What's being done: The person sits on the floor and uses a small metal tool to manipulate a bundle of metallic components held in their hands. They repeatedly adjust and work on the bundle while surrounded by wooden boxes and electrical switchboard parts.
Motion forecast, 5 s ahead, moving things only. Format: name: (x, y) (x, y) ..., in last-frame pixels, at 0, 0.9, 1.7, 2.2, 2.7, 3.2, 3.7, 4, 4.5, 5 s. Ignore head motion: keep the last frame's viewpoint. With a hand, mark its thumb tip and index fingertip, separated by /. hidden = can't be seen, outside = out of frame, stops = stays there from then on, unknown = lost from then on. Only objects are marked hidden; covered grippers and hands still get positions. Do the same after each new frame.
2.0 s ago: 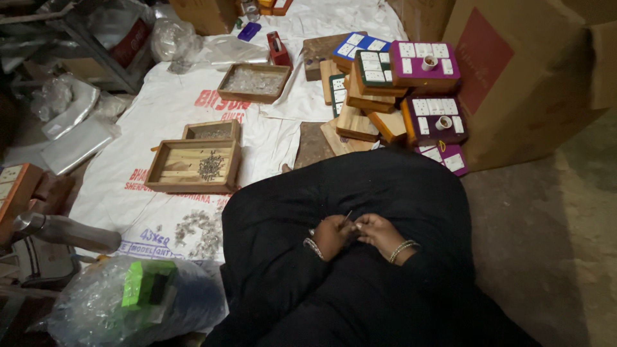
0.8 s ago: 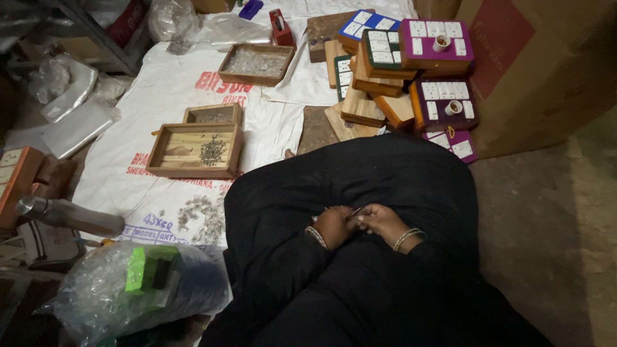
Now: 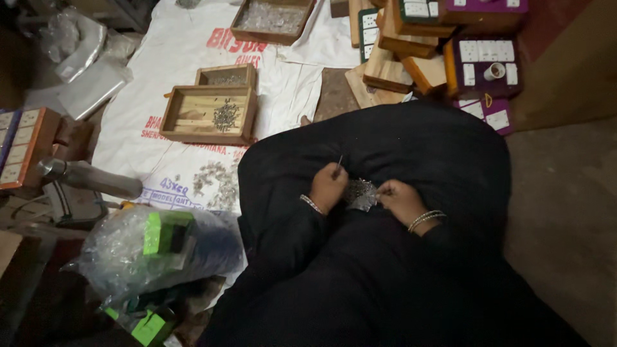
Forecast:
small thin metal tool: (339, 163) (365, 174) (369, 182) (372, 184) (372, 179) (376, 186) (375, 185) (381, 179) (375, 182) (355, 175)
bundle of small metallic components: (362, 195) (372, 194) (378, 192) (373, 189) (372, 187) (357, 183) (350, 182) (346, 183) (346, 184) (364, 191)
left hand: (349, 165)/(348, 169) (374, 178)/(378, 184) (377, 187)/(371, 189) (377, 189)/(374, 191) (374, 189)/(371, 186) (375, 190)/(374, 189) (375, 187)/(374, 191) (383, 180)/(376, 180) (377, 183)/(370, 181) (359, 175)/(353, 177)
right hand: (372, 192)/(372, 191) (374, 186)/(372, 186) (375, 187)/(372, 188) (373, 185)/(370, 182) (377, 180)/(374, 183) (383, 173)/(376, 177) (376, 181)/(372, 181) (375, 175)/(376, 159) (372, 175)/(371, 181) (367, 199)/(367, 203)

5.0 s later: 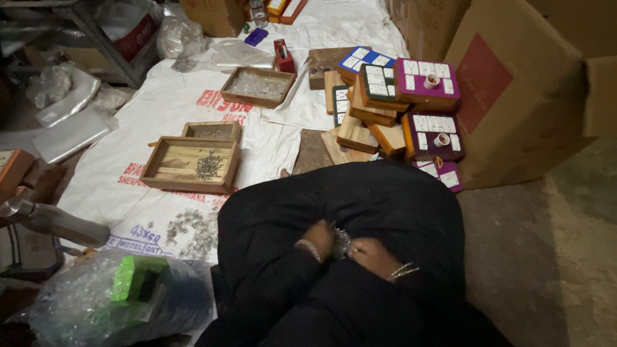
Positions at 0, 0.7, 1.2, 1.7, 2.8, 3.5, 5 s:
small thin metal tool: (333, 227) (350, 232) (349, 230) (345, 227) (344, 228) (341, 227) (346, 233)
left hand: (336, 226)/(330, 229) (353, 237)/(346, 238) (350, 236)/(346, 235) (351, 234)/(348, 235) (344, 234)/(343, 235) (350, 236)/(346, 236) (352, 238)/(351, 237)
right hand: (344, 250)/(344, 254) (347, 243)/(346, 246) (349, 243)/(348, 242) (349, 241)/(347, 240) (353, 241)/(351, 244) (354, 237)/(351, 236) (346, 238)/(344, 233)

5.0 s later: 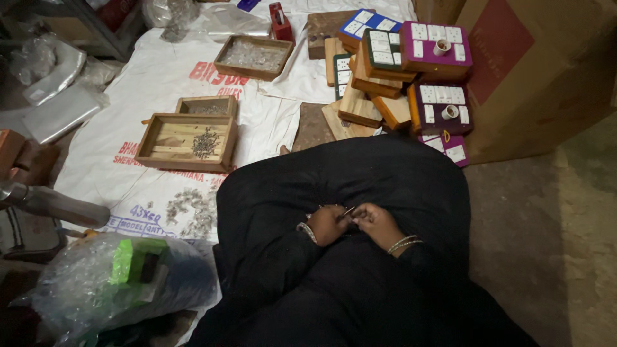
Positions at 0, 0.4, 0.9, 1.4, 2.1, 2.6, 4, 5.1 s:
small thin metal tool: (348, 211) (348, 214) (318, 192) (346, 212) (336, 203) (345, 210) (347, 213) (350, 213)
bundle of small metallic components: (350, 221) (351, 219) (339, 222) (339, 222) (342, 221) (345, 220) (346, 219) (319, 215)
left hand: (355, 216)/(354, 215) (362, 219)/(362, 215) (331, 192)/(327, 191) (346, 218)/(344, 213) (350, 200)/(348, 208) (353, 212)/(351, 213) (348, 217)/(347, 218) (354, 216)/(347, 213)
right hand: (348, 216)/(346, 211) (350, 210)/(348, 203) (372, 196)/(380, 176) (362, 204)/(364, 184) (347, 217)/(343, 208) (349, 218)/(345, 215) (359, 206)/(356, 208) (350, 210)/(344, 208)

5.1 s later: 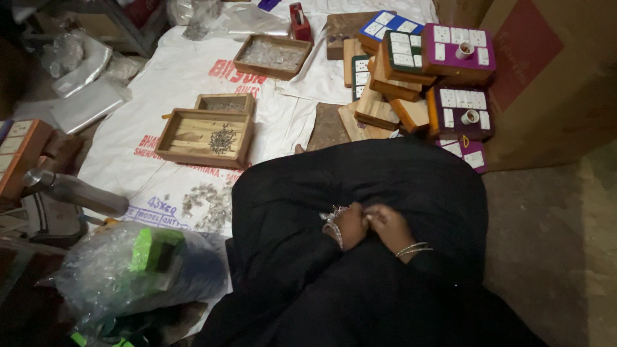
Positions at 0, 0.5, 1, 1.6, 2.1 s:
small thin metal tool: (365, 214) (342, 202) (360, 206) (355, 201) (354, 201)
bundle of small metallic components: (336, 214) (355, 222) (367, 222) stops
left hand: (370, 217)/(363, 214) (345, 202)/(336, 197) (367, 212)/(365, 212) (356, 212)/(352, 212) (359, 210)/(357, 207)
right hand: (367, 211)/(361, 208) (359, 227)/(363, 230) (362, 222)/(362, 220) (367, 224)/(366, 226) (366, 218)/(364, 218)

